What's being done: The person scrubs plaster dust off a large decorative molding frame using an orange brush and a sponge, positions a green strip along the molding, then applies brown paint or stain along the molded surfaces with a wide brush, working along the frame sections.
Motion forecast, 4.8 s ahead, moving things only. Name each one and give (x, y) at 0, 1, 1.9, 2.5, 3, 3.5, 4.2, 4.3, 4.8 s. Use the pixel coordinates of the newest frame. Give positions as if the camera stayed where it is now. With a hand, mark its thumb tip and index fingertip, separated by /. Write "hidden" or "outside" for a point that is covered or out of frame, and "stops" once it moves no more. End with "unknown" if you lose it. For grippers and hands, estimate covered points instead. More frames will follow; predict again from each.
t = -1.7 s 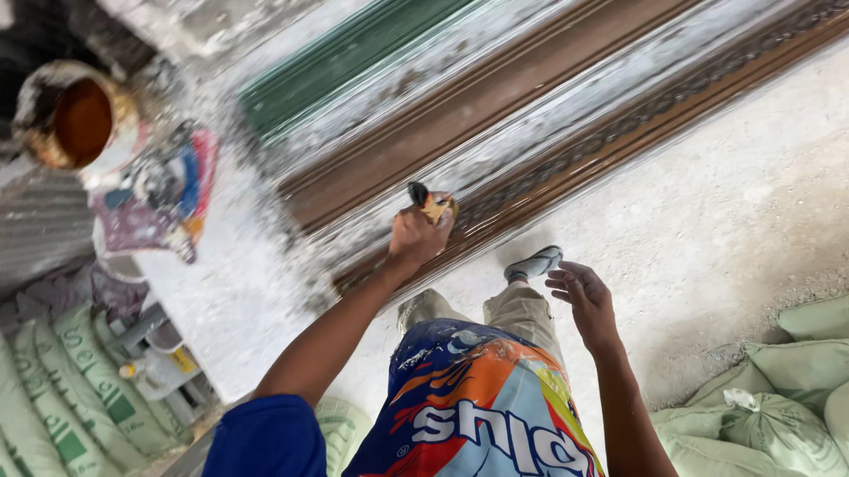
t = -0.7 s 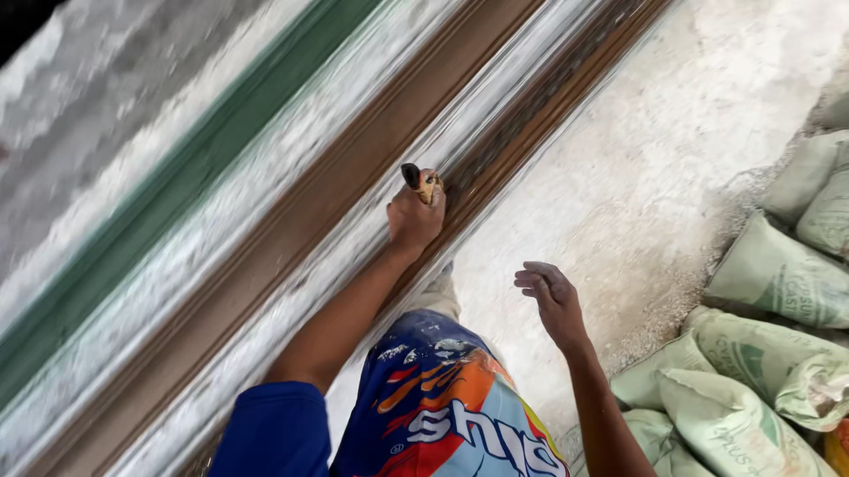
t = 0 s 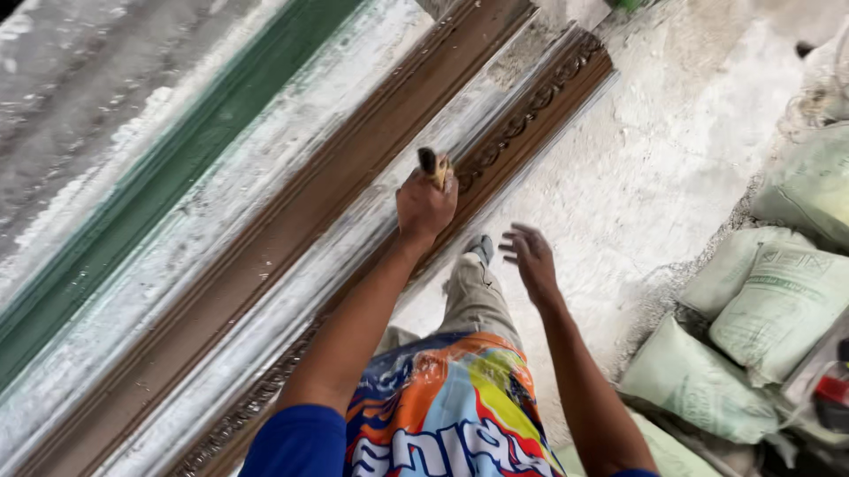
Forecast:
orange brush with black-tipped handle: (436, 170) (607, 16) (271, 369) outside outside outside outside outside outside
left hand: (450, 175)/(444, 159) (616, 10)/(609, 12) (277, 362)/(245, 357) outside outside outside outside outside outside
right hand: (516, 237)/(512, 226) (525, 179)/(520, 172) (405, 278)/(392, 270) (167, 473)/(153, 471) outside outside outside outside outside

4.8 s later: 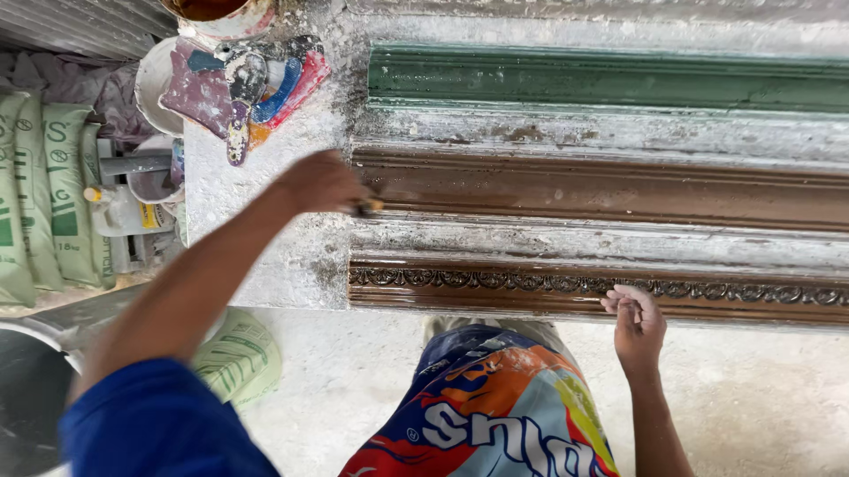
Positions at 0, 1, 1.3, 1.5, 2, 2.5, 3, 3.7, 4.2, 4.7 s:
orange brush with black-tipped handle: (369, 204) (830, 209) outside outside outside outside outside outside outside (744, 173)
left hand: (363, 204)/(365, 203) (815, 224)/(815, 208) outside outside outside outside outside outside outside (740, 190)/(748, 154)
right hand: (623, 300)/(617, 289) (843, 379)/(839, 367) outside outside outside outside outside outside outside outside/(839, 215)

